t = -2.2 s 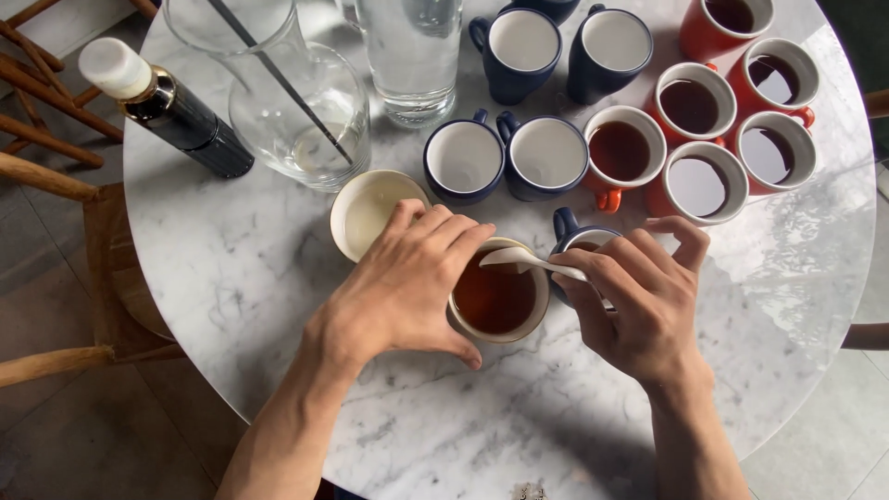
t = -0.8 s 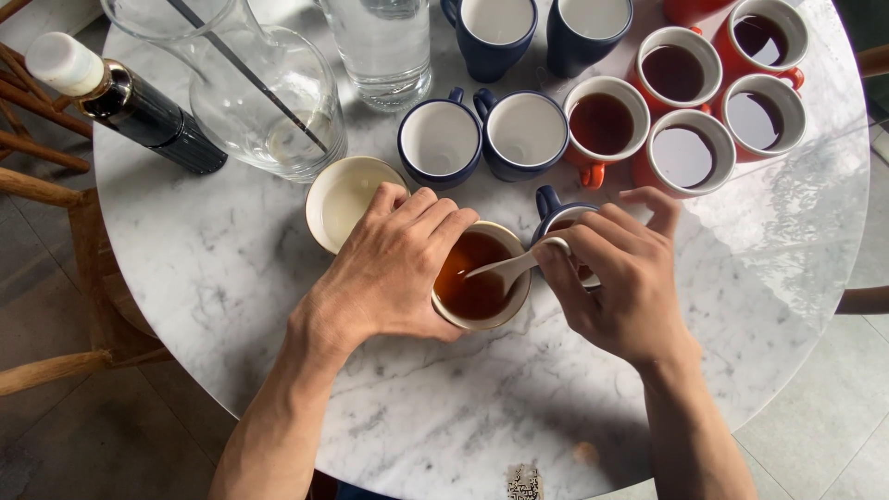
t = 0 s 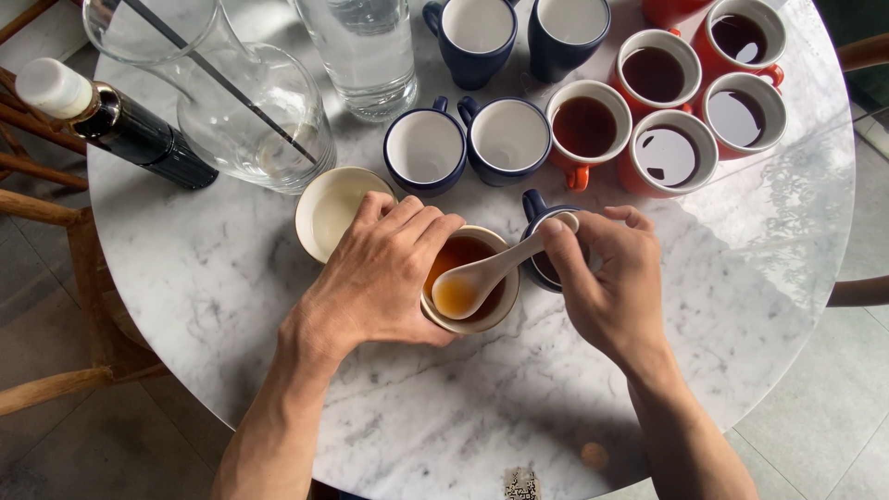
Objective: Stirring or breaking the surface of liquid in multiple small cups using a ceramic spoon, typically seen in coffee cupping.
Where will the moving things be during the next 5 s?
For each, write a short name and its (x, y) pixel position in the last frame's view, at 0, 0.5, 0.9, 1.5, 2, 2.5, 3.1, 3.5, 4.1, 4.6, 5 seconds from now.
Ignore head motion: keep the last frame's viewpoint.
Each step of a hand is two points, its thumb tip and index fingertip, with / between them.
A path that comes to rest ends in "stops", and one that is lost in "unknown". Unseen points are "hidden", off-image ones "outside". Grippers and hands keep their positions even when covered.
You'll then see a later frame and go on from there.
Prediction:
white ceramic spoon: (497, 265) (605, 221) (640, 211) (658, 213) (509, 260) (501, 280) (501, 261) (481, 270) (473, 288) (502, 286) (492, 263)
right hand: (552, 221)/(562, 271) (691, 177)/(679, 235) (717, 181)/(702, 214) (713, 225)/(685, 214) (553, 271)/(532, 263) (527, 285)/(518, 280) (533, 264)/(523, 263) (518, 283)/(502, 277) (506, 294)/(499, 288) (519, 289)/(520, 284) (525, 276)/(513, 269)

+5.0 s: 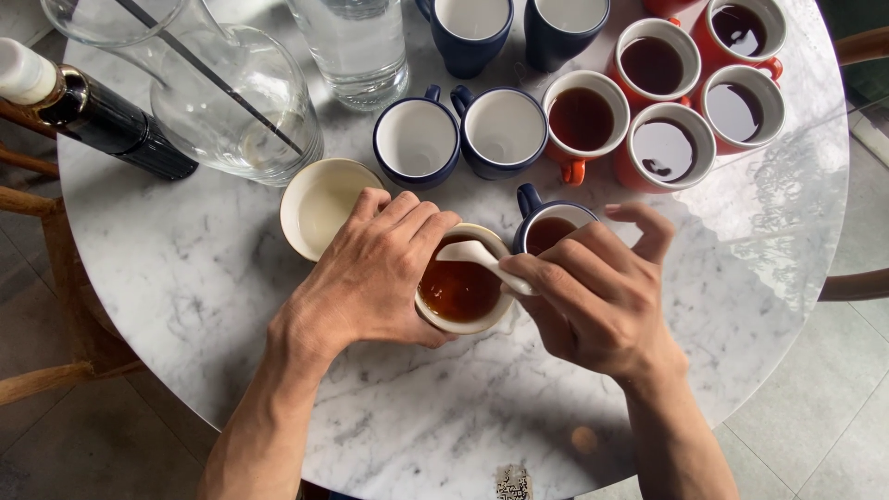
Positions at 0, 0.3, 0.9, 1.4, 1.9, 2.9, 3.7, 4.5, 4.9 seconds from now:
white ceramic spoon: (485, 260) (483, 287) (499, 258) (487, 276) (500, 265) (626, 215) (624, 223) (490, 261) (487, 279)
right hand: (518, 274)/(507, 266) (501, 283)/(505, 284) (528, 254)/(526, 260) (522, 241)/(533, 271) (561, 223)/(545, 253) (680, 202)/(666, 214) (703, 238)/(669, 232) (521, 273)/(510, 264) (511, 263)/(516, 273)

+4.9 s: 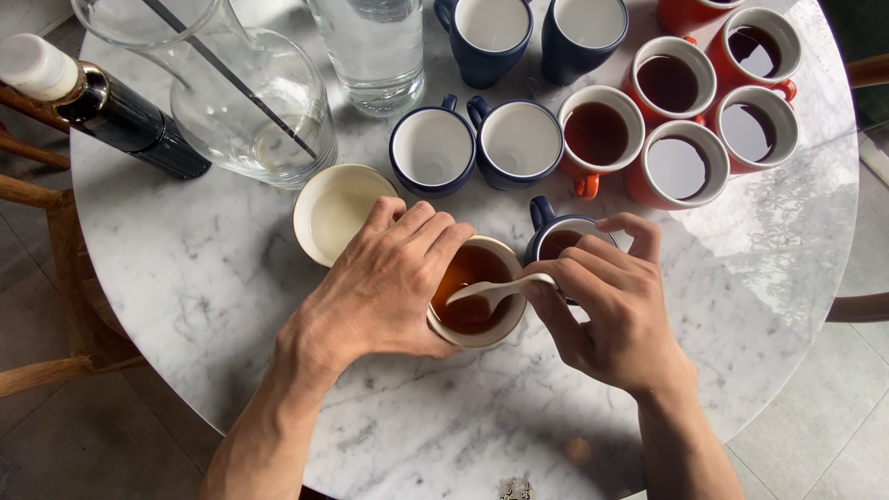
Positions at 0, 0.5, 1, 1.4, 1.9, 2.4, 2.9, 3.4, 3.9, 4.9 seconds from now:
white ceramic spoon: (500, 290) (495, 285) (552, 261) (637, 225) (646, 230) (662, 229) (527, 271) (524, 275) (507, 284) (581, 251)
right hand: (525, 276)/(529, 285) (546, 247)/(551, 284) (627, 213)/(617, 273) (729, 190)/(705, 249) (687, 226)/(678, 229) (738, 243)/(704, 233) (576, 283)/(553, 276) (552, 271)/(554, 277) (545, 250)/(557, 284) (659, 208)/(652, 268)

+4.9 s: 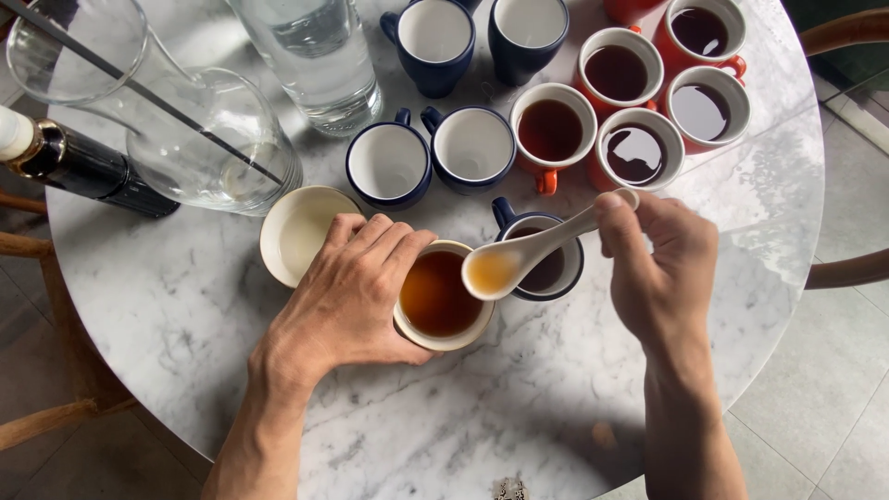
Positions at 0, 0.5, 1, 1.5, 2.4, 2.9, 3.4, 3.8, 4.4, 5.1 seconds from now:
white ceramic spoon: (539, 246) (587, 226) (596, 225) (604, 238) (481, 272) (473, 289) (480, 282) (542, 245) (591, 218) (597, 223)
left hand: (438, 344)/(430, 244) (442, 348)/(435, 244) (441, 367)/(435, 234) (452, 350)/(434, 247) (460, 343)/(434, 250) (460, 343)/(429, 250) (444, 345)/(423, 250) (445, 344)/(428, 245) (449, 350)/(439, 246) (452, 357)/(435, 250)
right hand: (606, 196)/(608, 255) (668, 180)/(663, 239) (668, 219)/(645, 221) (683, 233)/(656, 231) (504, 271)/(503, 276) (500, 255)/(513, 288) (532, 235)/(525, 274) (611, 196)/(616, 259) (674, 184)/(666, 224) (667, 212)/(649, 219)

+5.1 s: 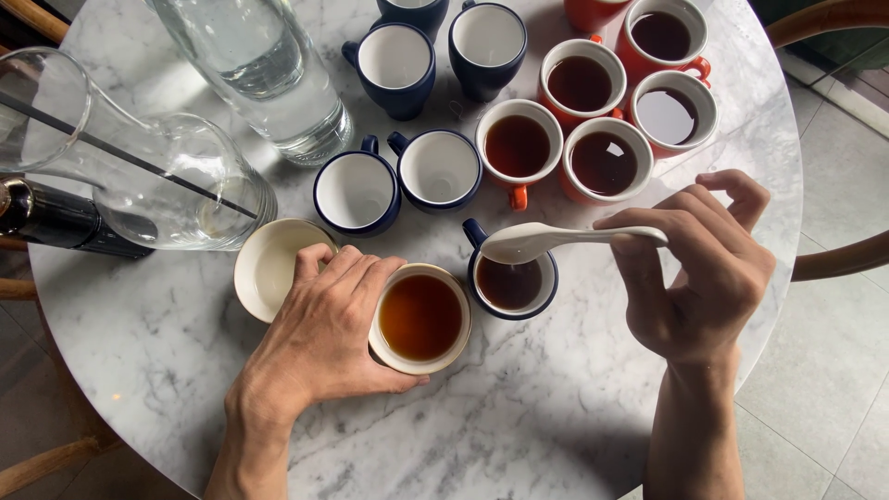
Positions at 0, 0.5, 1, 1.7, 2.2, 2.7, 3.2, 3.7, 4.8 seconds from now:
white ceramic spoon: (561, 237) (445, 315) (430, 306) (425, 295) stops
navy blue cup with white interior: (513, 276) (513, 276) (513, 276) (509, 279) (525, 280) (565, 261) (571, 241) hidden (562, 247)
navy blue cup with white interior: (440, 171) (440, 171) (440, 171) (440, 171) (440, 171) (440, 171) (440, 171) (440, 171) (519, 206)
left hand: (431, 379)/(405, 273) (438, 405)/(404, 259) (439, 409)/(414, 264) (440, 397)/(421, 269) (440, 398)/(420, 268) (441, 399)/(422, 266) (439, 399)/(421, 268) (441, 394)/(418, 276) (438, 400)/(416, 277)
right hand: (619, 227)/(606, 233) (458, 313)/(463, 307) (447, 292)/(447, 277) (472, 340)/(493, 225) (512, 333)/(518, 233) (546, 313)/(573, 221) (545, 284)/(581, 198) (479, 249)/(472, 141) (499, 284)/(500, 133)

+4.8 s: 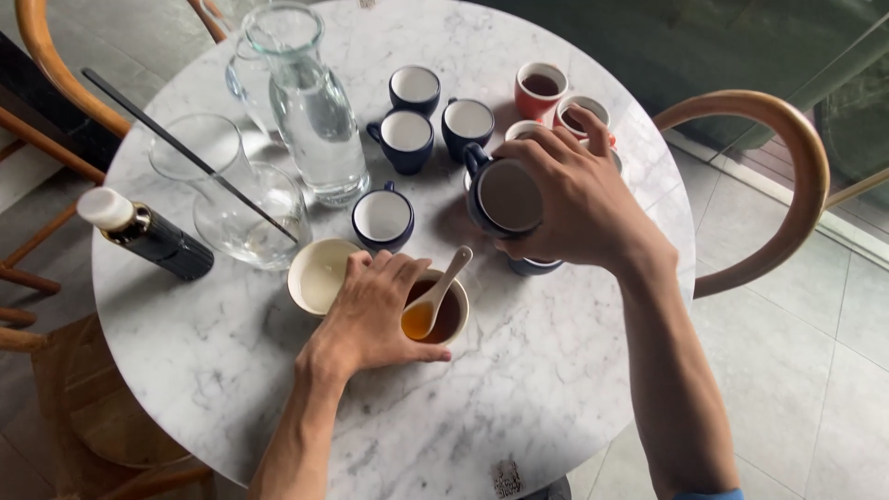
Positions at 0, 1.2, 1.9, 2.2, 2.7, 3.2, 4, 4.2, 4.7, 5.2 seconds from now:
white ceramic spoon: (435, 296) (435, 296) (425, 292) (427, 292) (439, 271) (443, 274) (438, 295) (433, 297) (474, 274) (524, 255)
navy blue cup with white interior: (506, 196) (491, 279) (472, 271) stops
left hand: (452, 361)/(431, 269) (449, 365)/(411, 260) (439, 327)/(411, 255) (440, 320)/(412, 251) (442, 325)/(415, 249) (441, 357)/(415, 252) (436, 334)/(414, 254) (435, 332)/(415, 255) (437, 336)/(414, 254) (437, 341)/(416, 251)
right hand: (495, 254)/(492, 154) (462, 325)/(489, 235) (431, 278)/(444, 268) (432, 279)/(431, 271) (449, 258)/(449, 257) (451, 258)/(454, 256) (459, 254)/(480, 283) (460, 252)/(479, 284) (507, 220)/(512, 260) (560, 208)/(558, 233)

